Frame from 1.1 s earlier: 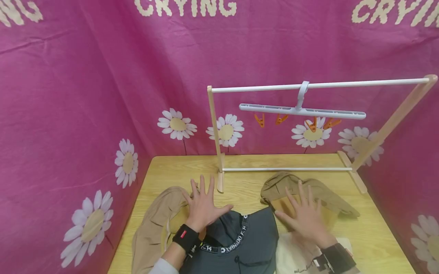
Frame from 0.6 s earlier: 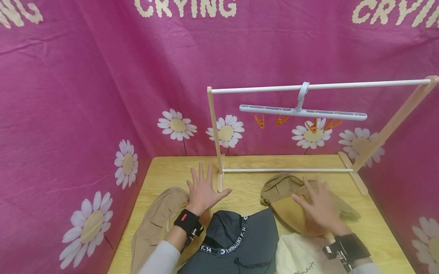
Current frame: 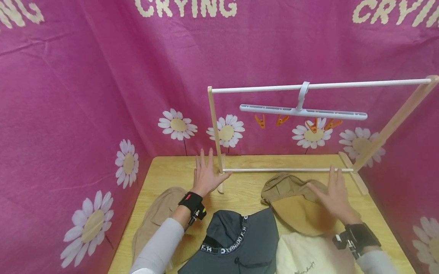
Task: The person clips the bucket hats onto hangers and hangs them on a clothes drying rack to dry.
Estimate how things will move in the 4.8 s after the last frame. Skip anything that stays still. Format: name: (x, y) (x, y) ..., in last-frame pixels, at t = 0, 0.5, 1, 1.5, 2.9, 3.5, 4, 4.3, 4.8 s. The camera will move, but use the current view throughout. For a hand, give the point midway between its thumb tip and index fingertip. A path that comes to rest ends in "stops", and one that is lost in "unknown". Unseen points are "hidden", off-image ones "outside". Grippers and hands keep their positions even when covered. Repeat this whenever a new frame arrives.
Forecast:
wooden drying rack with white rails: (319, 86) (319, 86) (319, 86) (320, 87) (314, 89) (304, 90) (296, 91) (290, 90) (283, 91)
pale blue hanger with orange clips: (300, 112) (300, 112) (300, 112) (299, 113) (297, 114) (286, 115) (281, 115) (275, 116) (269, 116)
left hand: (224, 159) (220, 149) (222, 138) (221, 131) (222, 133) (214, 137) (209, 136) (204, 137) (200, 137)
right hand: (320, 173) (336, 163) (348, 146) (363, 138) (377, 136) (370, 138) (363, 136) (354, 140) (350, 141)

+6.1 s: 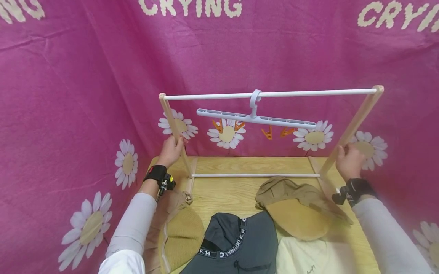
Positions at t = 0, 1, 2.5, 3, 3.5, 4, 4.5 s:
left hand: (189, 140) (186, 146) (262, 153) (277, 145) (291, 135) (297, 127) (300, 130)
right hand: (339, 145) (336, 147) (293, 179) (276, 190) (264, 197) (267, 200) (265, 202)

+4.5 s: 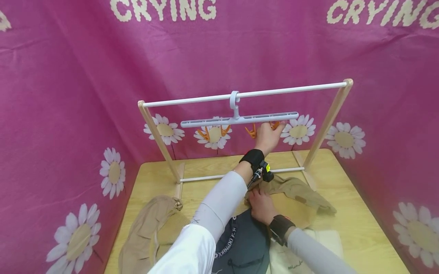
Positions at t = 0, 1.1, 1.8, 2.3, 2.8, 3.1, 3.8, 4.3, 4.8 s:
khaki hat with straw brim: (289, 199) (290, 197) (291, 197) (288, 193) (281, 192) (279, 191) (277, 185) (275, 181) (275, 172)
left hand: (281, 126) (278, 128) (273, 130) (272, 131) (275, 127) (279, 132) stops
right hand: (255, 199) (257, 190) (265, 185) (274, 173) (278, 168) (279, 164) (280, 158) (278, 155) (277, 154)

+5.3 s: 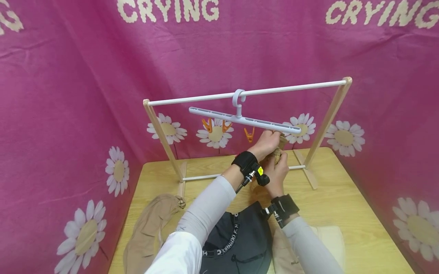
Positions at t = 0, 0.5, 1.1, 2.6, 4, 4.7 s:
pale blue hanger with orange clips: (239, 119) (240, 119) (242, 119) (250, 115) stops
khaki hat with straw brim: (276, 158) (277, 157) (283, 158) (285, 168) stops
left hand: (283, 134) (282, 133) (288, 132) (260, 134) (265, 129) (268, 129)
right hand: (275, 151) (274, 149) (282, 146) (293, 143) (322, 199) (325, 229)

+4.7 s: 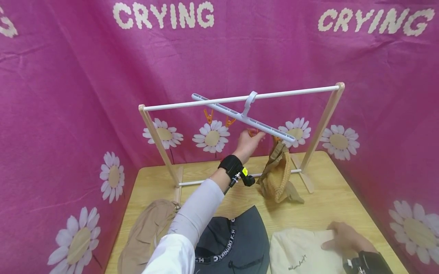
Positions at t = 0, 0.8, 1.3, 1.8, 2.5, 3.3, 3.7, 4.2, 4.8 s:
cream bucket hat: (304, 254) (303, 251) (302, 252) (301, 250) (299, 246) (297, 237) (295, 231) (285, 223) (273, 215)
right hand: (322, 233) (322, 223) (324, 224) (325, 223) (324, 213) (314, 201) (313, 197) (302, 188) (288, 176)

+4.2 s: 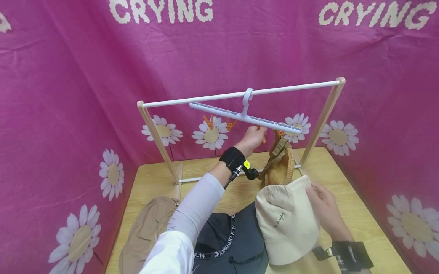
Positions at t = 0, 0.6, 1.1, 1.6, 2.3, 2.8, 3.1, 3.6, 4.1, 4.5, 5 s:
cream bucket hat: (287, 219) (272, 210) (257, 200) (252, 194) (253, 186) (253, 185) (256, 184) (263, 178) (264, 178) (260, 174) (255, 171)
left hand: (268, 131) (268, 132) (267, 132) (267, 132) (268, 133) (268, 130) (267, 134) (269, 133) (268, 129) (261, 122) (259, 149)
right hand: (302, 184) (288, 172) (271, 167) (266, 162) (266, 153) (264, 149) (266, 147) (269, 143) (274, 141) (275, 144) (269, 154)

